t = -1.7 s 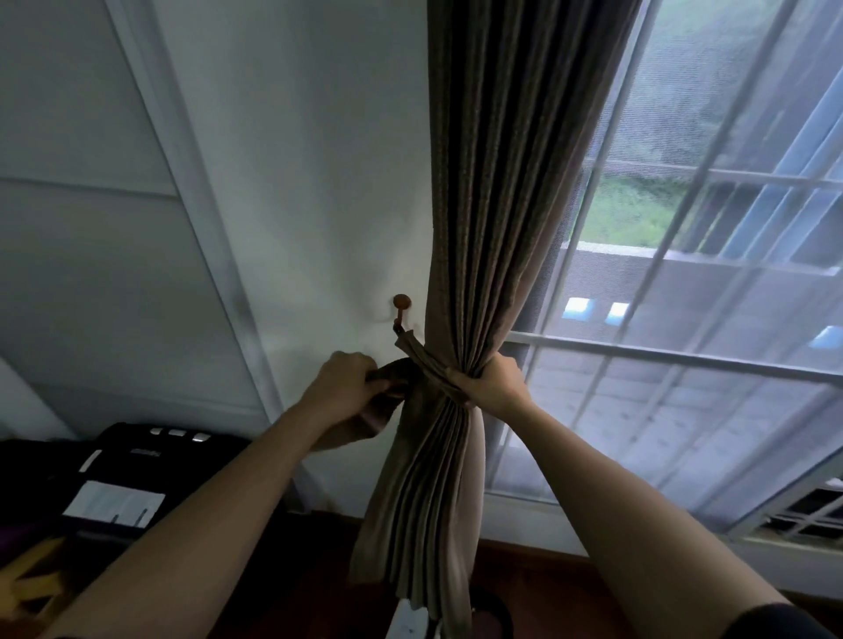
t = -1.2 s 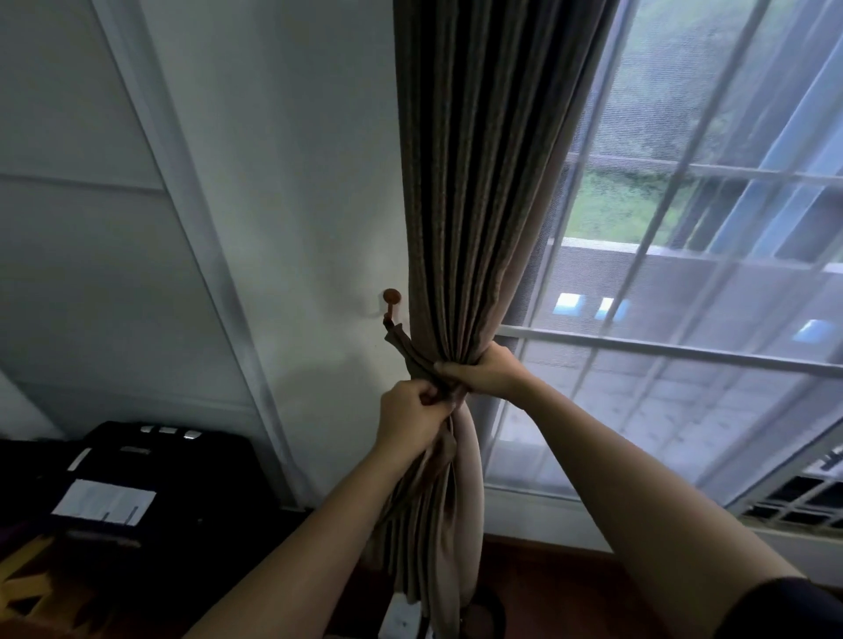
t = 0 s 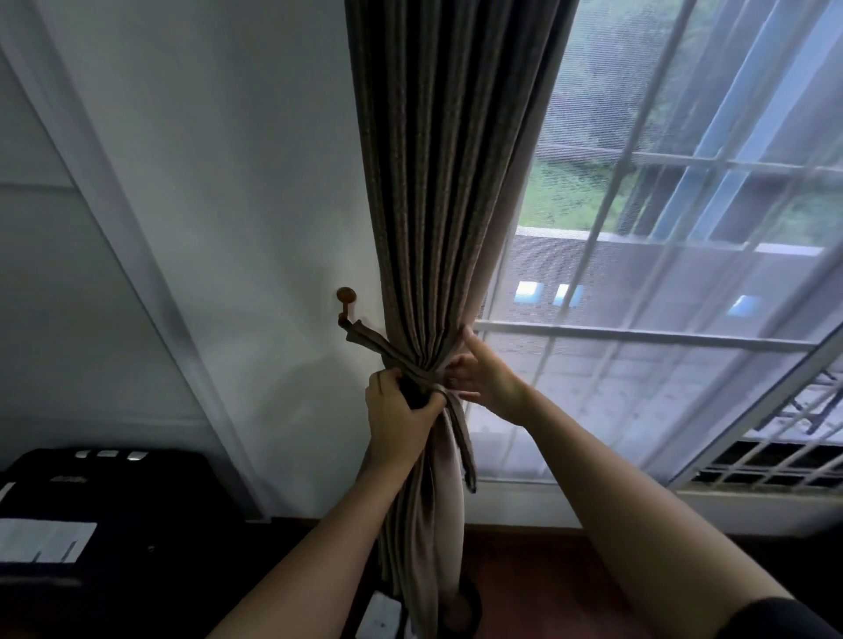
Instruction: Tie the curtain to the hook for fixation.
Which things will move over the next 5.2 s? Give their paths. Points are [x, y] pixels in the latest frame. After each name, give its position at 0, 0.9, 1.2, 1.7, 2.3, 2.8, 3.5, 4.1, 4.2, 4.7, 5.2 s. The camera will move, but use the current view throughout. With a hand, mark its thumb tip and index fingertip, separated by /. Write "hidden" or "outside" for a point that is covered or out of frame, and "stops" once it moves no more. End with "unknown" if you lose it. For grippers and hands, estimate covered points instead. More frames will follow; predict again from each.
brown pleated curtain: [428, 290] [433, 288] [429, 291] [427, 288] [387, 296] [313, 290] [273, 281] [267, 278] [266, 277] [267, 280] [271, 283]
brown fabric tieback: [432, 383] [427, 385] [429, 388] [437, 390] [410, 395] [339, 383] [292, 370] stops
left hand: [437, 393]/[409, 375] [405, 373]/[413, 360] [410, 370]/[410, 369] [441, 411]/[416, 377] [430, 400]/[384, 379] [341, 388]/[313, 379] [280, 371]/[255, 356] [279, 362]/[250, 349] [280, 361]/[252, 350] [282, 366]/[254, 357] [280, 369]/[253, 359]
right hand: [459, 329]/[432, 371] [444, 390]/[442, 373] [460, 387]/[443, 377] [462, 389]/[436, 382] [438, 390]/[411, 388] [371, 410]/[365, 378] [349, 344]/[348, 334] [343, 316]/[345, 304] [343, 315]/[345, 301] [345, 320]/[341, 307] [345, 313]/[337, 305]

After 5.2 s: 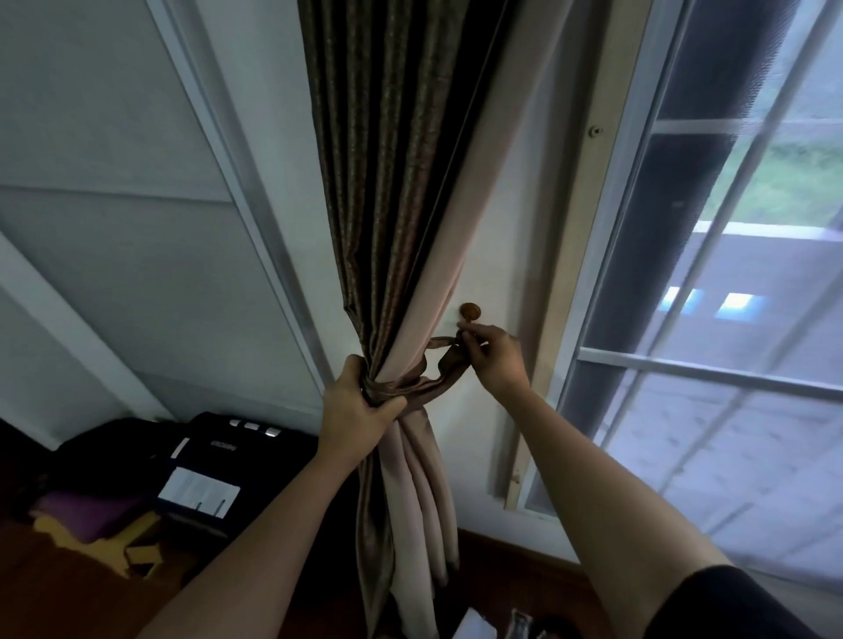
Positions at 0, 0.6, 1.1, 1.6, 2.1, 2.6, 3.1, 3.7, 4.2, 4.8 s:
brown pleated curtain: [395, 300] [398, 302] [411, 302] [441, 319] [550, 312] [544, 312] [534, 322] stops
brown fabric tieback: [412, 391] [415, 397] [425, 397] [442, 412] [541, 422] stops
left hand: [398, 396]/[372, 380] [403, 400]/[380, 386] [415, 400]/[392, 386] [458, 417]/[419, 404] [539, 464]/[503, 426] [520, 457]/[503, 447] [496, 466]/[486, 469] [507, 486]/[495, 481] [495, 478]/[483, 464] [531, 475]/[495, 450]
right hand: [468, 333]/[460, 323] [458, 340]/[454, 335] [455, 347]/[455, 338] [472, 377]/[473, 349] [594, 430]/[572, 381] [559, 445]/[569, 434] [549, 469]/[563, 464] [550, 473]/[560, 471] [527, 483]/[541, 466] [535, 503]/[530, 480]

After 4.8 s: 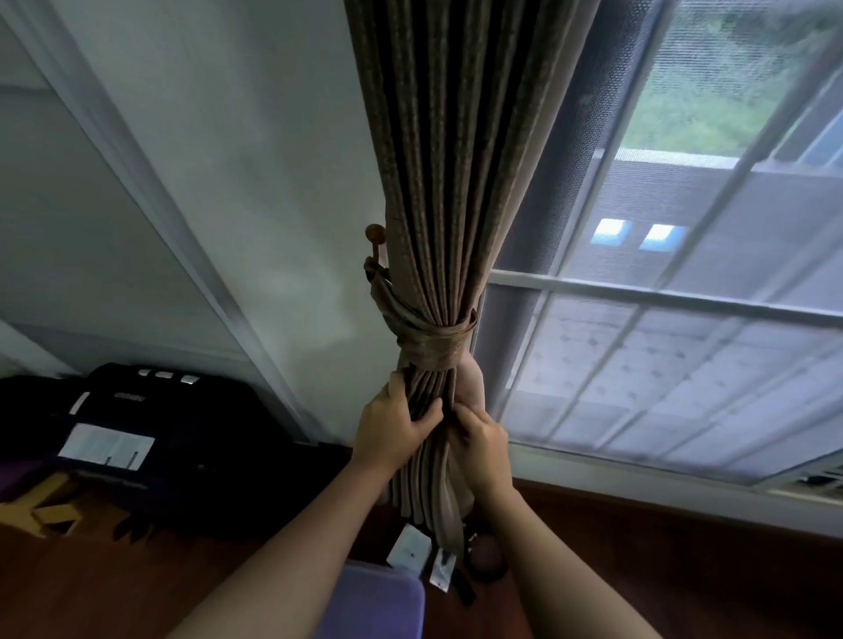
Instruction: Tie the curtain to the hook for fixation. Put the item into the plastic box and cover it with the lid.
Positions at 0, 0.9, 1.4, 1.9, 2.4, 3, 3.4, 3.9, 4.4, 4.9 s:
brown pleated curtain: [441, 246] [427, 248] [430, 254] [446, 224] [453, 205] [449, 222] [418, 236] [436, 199] [419, 504] [419, 504]
left hand: [439, 400]/[407, 379] [418, 398]/[403, 401] [420, 399]/[408, 407] [408, 325]/[403, 322] [409, 214]/[397, 228] [409, 415]/[397, 405] [416, 422]/[406, 421] [376, 497]/[379, 472] outside/[329, 611] [323, 628]/[309, 613]
right hand: [448, 427]/[444, 405] [458, 391]/[463, 371] [426, 422]/[431, 403] [469, 335]/[486, 298] [490, 241]/[490, 239] [458, 405]/[470, 398] [448, 433]/[442, 435] [445, 536]/[454, 494] outside outside/[424, 618]

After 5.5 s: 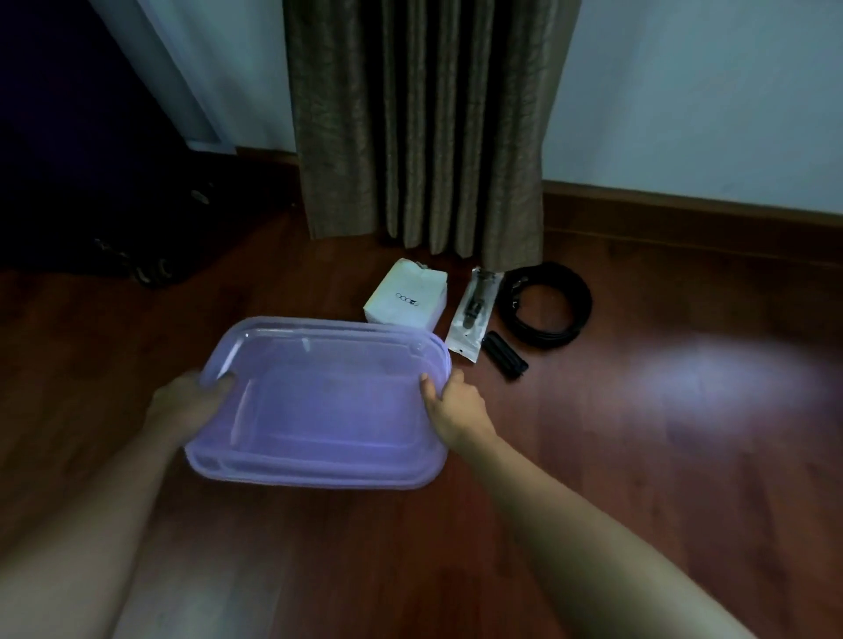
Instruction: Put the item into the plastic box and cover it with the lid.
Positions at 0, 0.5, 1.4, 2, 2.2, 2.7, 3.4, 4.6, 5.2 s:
purple plastic box: [327, 411] [578, 476] [593, 488] stops
purple plastic lid: [324, 395] [581, 453] [620, 485] [630, 471] [554, 426] [295, 458] [325, 443] [380, 454] [380, 454]
small white carton: [407, 298] [407, 298] [407, 298] [407, 298] [407, 298] [407, 298] [407, 298] [413, 305] [553, 421]
left hand: [239, 372]/[215, 392] [484, 417]/[456, 413] [627, 525]/[581, 432] [478, 421]/[450, 389] [388, 380]/[365, 352] [181, 430]/[165, 411] [229, 424]/[207, 407] [428, 305]/[371, 275] [583, 441]/[519, 371]
right hand: [427, 374]/[451, 378] [695, 447]/[696, 458] [753, 518]/[710, 494] [758, 486]/[749, 448] [665, 447]/[683, 398] [382, 476]/[422, 422] [382, 468]/[428, 427] [619, 431]/[627, 387] [653, 439]/[673, 390]

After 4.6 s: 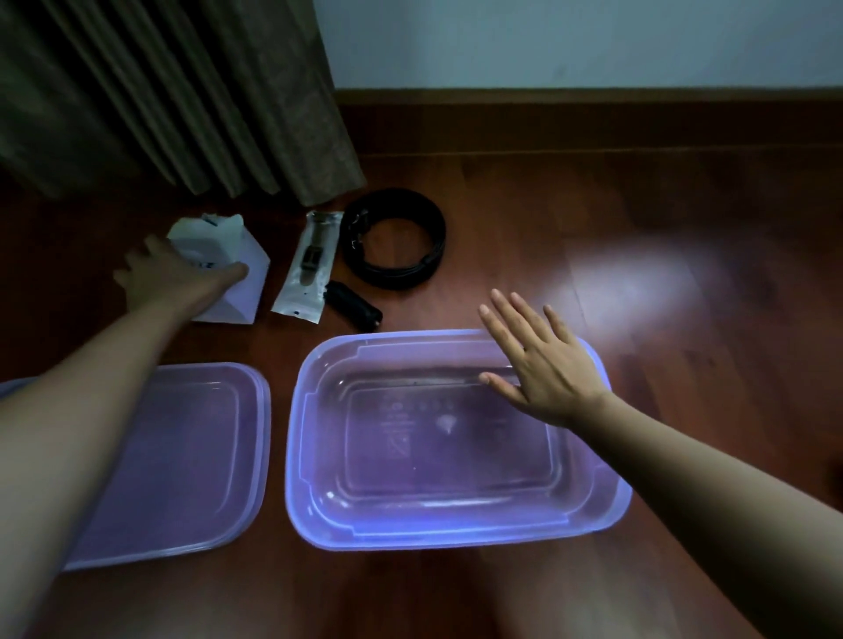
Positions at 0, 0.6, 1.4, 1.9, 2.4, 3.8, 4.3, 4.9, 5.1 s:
small white carton: [221, 267] [360, 366] [372, 410] stops
coiled black belt: [393, 238] [393, 238] [393, 238] [393, 238] [393, 238] [489, 357] [498, 419] [505, 422] [505, 422]
left hand: [238, 262]/[149, 237] [404, 383]/[311, 310] [427, 447]/[366, 370] [441, 429]/[355, 347] [361, 232]/[330, 234] [468, 322]/[454, 303] [460, 372]/[461, 351] [347, 297]/[368, 282] [341, 307]/[366, 294]
right hand: [480, 362]/[490, 311] [517, 362]/[534, 301] [518, 370]/[545, 307] [520, 366]/[544, 304] [518, 358]/[541, 312] [587, 327]/[547, 314] [559, 343]/[553, 311] [548, 368]/[558, 312] [551, 366]/[560, 312]

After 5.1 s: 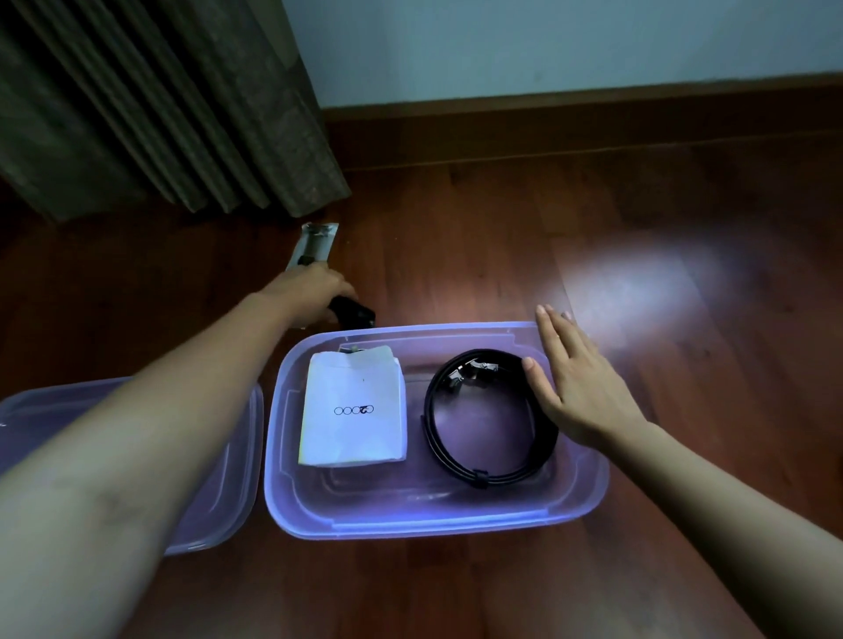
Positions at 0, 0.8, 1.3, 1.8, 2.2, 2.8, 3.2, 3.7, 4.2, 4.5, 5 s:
small black cylinder: [349, 311] [431, 375] [486, 418] stops
white packet with dark item: [311, 254] [311, 254] [311, 254] [306, 277] [295, 296] [425, 459] [418, 484] [419, 476] [418, 469] stops
left hand: [330, 313]/[355, 300] [499, 420]/[488, 396] [407, 275]/[399, 284] [300, 313]/[296, 286] [280, 312]/[284, 291] [366, 468]/[391, 439] [351, 481]/[413, 464] [365, 475]/[387, 476] [364, 469]/[387, 450] [385, 473]/[390, 401] [275, 401]/[240, 338]
right hand: [531, 359]/[542, 307] [550, 369]/[543, 307] [544, 367]/[545, 308] [539, 370]/[543, 310] [539, 374]/[545, 310] [540, 374]/[545, 309] [537, 373]/[545, 309] [536, 373]/[545, 309] [523, 366]/[544, 303] [491, 373]/[511, 309] [397, 357]/[416, 282]

